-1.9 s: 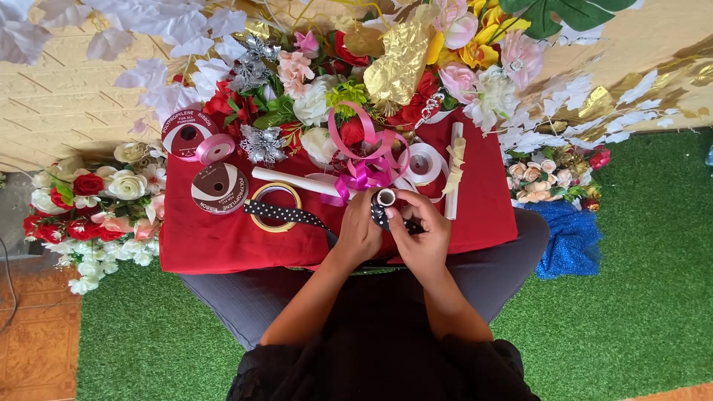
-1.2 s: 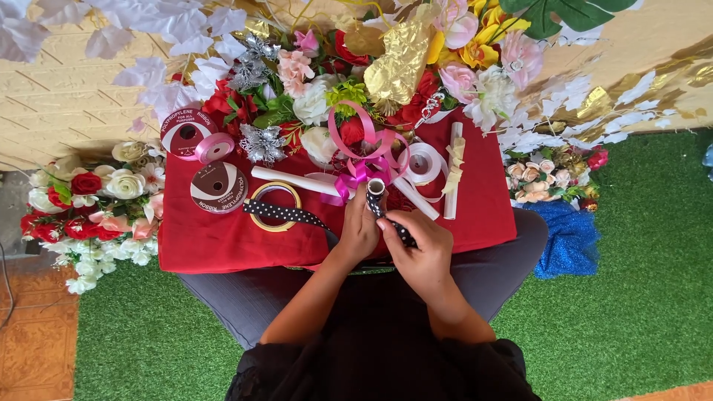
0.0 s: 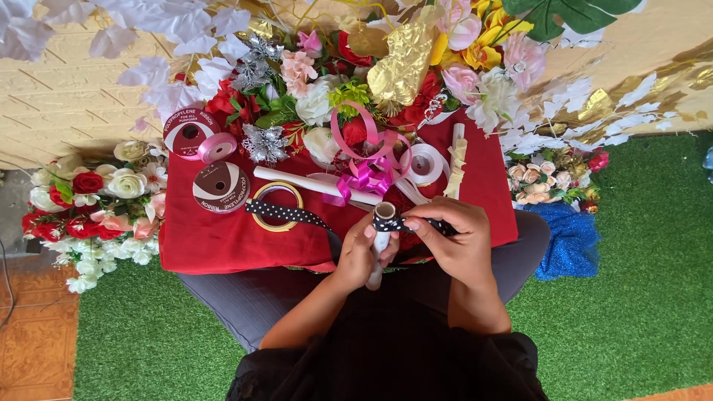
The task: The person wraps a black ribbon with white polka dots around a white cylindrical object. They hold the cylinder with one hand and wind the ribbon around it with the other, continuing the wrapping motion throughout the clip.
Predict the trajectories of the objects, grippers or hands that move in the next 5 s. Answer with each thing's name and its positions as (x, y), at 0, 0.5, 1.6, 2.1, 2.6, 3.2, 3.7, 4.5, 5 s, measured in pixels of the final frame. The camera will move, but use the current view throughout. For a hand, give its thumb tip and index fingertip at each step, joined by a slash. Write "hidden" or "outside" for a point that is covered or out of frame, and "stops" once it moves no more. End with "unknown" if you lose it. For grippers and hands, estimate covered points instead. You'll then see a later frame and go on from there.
white cylindrical tube: (380, 244) (376, 283) (363, 244) (351, 170) (368, 136) (373, 126) (378, 112) (369, 114) (378, 106)
black ribbon with white polka dots: (399, 225) (399, 255) (378, 218) (380, 137) (394, 126) (402, 108) (406, 109) (404, 111) (407, 103)
left hand: (370, 226)/(395, 237) (364, 250)/(392, 280) (375, 236)/(380, 260) (355, 134)/(385, 142) (366, 111)/(387, 137) (376, 113)/(400, 95) (385, 115)/(391, 95) (400, 126)/(400, 83) (390, 105)/(399, 78)
right hand: (407, 217)/(403, 221) (401, 246)/(399, 248) (394, 208)/(381, 203) (384, 127)/(373, 120) (404, 122)/(396, 123) (413, 101)/(418, 75) (418, 103)/(418, 102) (414, 108)/(418, 105) (417, 99)/(427, 100)

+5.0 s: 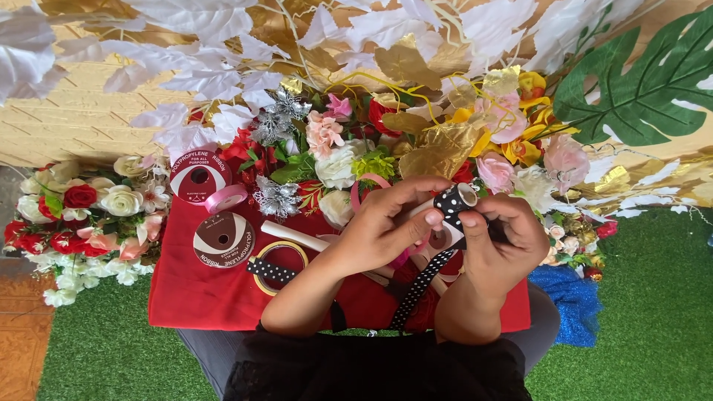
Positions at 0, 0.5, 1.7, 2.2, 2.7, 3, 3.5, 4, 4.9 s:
white cylindrical tube: (421, 213) (414, 224) (418, 197) (410, 195) (404, 217) (400, 200) stops
black ribbon with white polka dots: (452, 207) (447, 205) (448, 188) (437, 188) (437, 189) (432, 186) (431, 188) (423, 194) (431, 202)
left hand: (436, 215)/(449, 186) (420, 207)/(430, 176) (438, 200)/(442, 173) (415, 190)/(429, 169) (412, 184)/(442, 180) (429, 200)/(423, 170) (426, 198)/(429, 172) (411, 199)/(416, 173) (419, 210)/(413, 182)
right hand: (465, 209)/(475, 207) (460, 206)/(466, 203) (459, 192)/(467, 191) (456, 192)/(461, 190) (452, 186)/(454, 187) (449, 191)/(451, 192) (436, 200)/(447, 196) (437, 201)/(445, 198) (444, 217)/(449, 221)

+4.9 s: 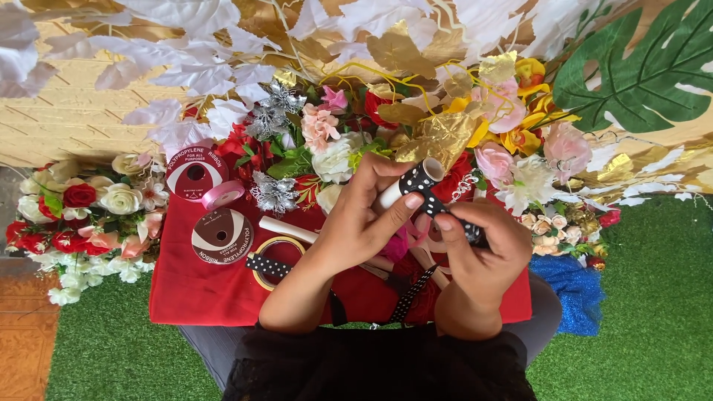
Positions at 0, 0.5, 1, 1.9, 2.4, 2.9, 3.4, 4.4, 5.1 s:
white cylindrical tube: (390, 196) (399, 234) (407, 237) (411, 204) (400, 191) (404, 193) (406, 195) (405, 196) (416, 196)
black ribbon with white polka dots: (427, 195) (428, 217) (440, 224) (431, 195) (418, 192) (424, 187) stops
left hand: (414, 204)/(408, 175) (415, 219)/(429, 205) (433, 237)/(438, 205) (421, 203)/(434, 185) (421, 190)/(416, 176) (429, 198)/(417, 179) (423, 191)/(419, 183) (425, 194)/(417, 186) (423, 190)/(427, 186)
right hand: (439, 211)/(444, 214) (438, 218)/(436, 186) (458, 225)/(448, 195) (422, 210)/(431, 175) (436, 195)/(440, 188) (446, 186)/(452, 188) (440, 190)/(449, 194) (440, 192)/(444, 194) (431, 199)/(447, 200)

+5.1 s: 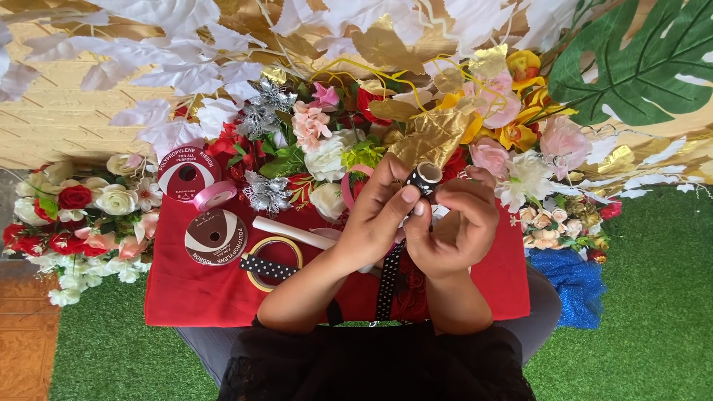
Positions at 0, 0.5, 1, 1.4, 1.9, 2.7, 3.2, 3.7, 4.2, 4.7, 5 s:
white cylindrical tube: (409, 195) (404, 193) (398, 190) (398, 200) (401, 201) (402, 192) (398, 195) (384, 200) (390, 203) (386, 195) (391, 201)
black ribbon with white polka dots: (420, 187) (416, 187) (410, 183) (415, 190) (422, 191) (419, 193) (418, 190) (424, 189) (439, 187) (426, 180) (436, 182)
left hand: (416, 188)/(420, 184) (416, 192)/(412, 182) (411, 189)/(403, 181) (420, 203)/(410, 189) (425, 205)/(411, 186) (413, 188)/(411, 180) (419, 193)/(411, 182) (433, 198)/(409, 173) (444, 199)/(428, 174) (432, 189)/(409, 167) (436, 191)/(421, 171)
right hand: (424, 198)/(440, 198) (425, 194)/(434, 194) (413, 196)/(421, 197) (432, 198)/(441, 194) (436, 193)/(448, 194) (447, 205)/(439, 199) (454, 204)/(455, 195) (445, 189)/(451, 185) (458, 178)/(462, 183) (448, 177)/(447, 173) (454, 175)/(459, 175)

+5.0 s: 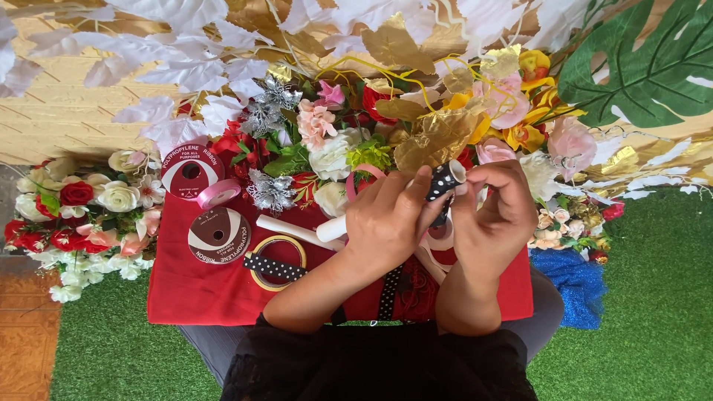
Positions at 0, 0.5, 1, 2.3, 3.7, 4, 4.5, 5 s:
white cylindrical tube: (396, 202) (405, 207) (408, 201) (401, 212) (396, 202) (398, 207) (400, 204) (412, 198)
left hand: (442, 193)/(427, 172) (450, 204)/(433, 179) (436, 204)/(416, 178) (443, 208)/(423, 181) (437, 200)/(413, 173) (443, 199)/(424, 174) (447, 199)/(429, 175) (430, 192)/(428, 183)
right hand: (460, 177)/(465, 177) (468, 184)/(471, 189) (458, 187)/(459, 180) (462, 194)/(467, 191) (450, 186)/(455, 180) (460, 184)/(464, 184) (460, 190)/(467, 191) (497, 220)/(484, 229)

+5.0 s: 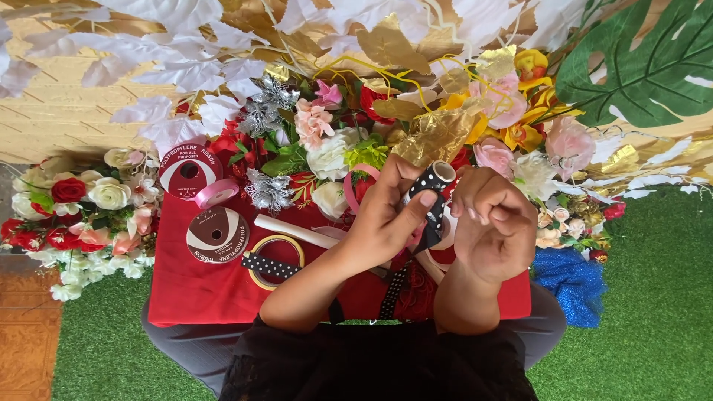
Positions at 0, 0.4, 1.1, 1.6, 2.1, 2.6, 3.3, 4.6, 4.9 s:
black ribbon with white polka dots: (430, 194) (424, 189) (429, 186) (448, 200) (441, 200) (435, 192) (442, 198) (422, 193) (421, 193)
left hand: (427, 192)/(425, 183) (423, 187)/(422, 179) (439, 199)/(416, 171) (447, 212)/(437, 183) (441, 215)/(429, 191) (438, 202)/(420, 174) (442, 213)/(430, 185) (421, 198)/(418, 182) (423, 196)/(417, 179)
right hand: (493, 221)/(481, 229) (464, 197)/(453, 196) (450, 183)/(456, 182) (461, 200)/(470, 202) (460, 200)/(463, 202) (452, 192)/(458, 190) (453, 199)/(466, 203) (502, 211)/(475, 206) (431, 225)/(442, 193)

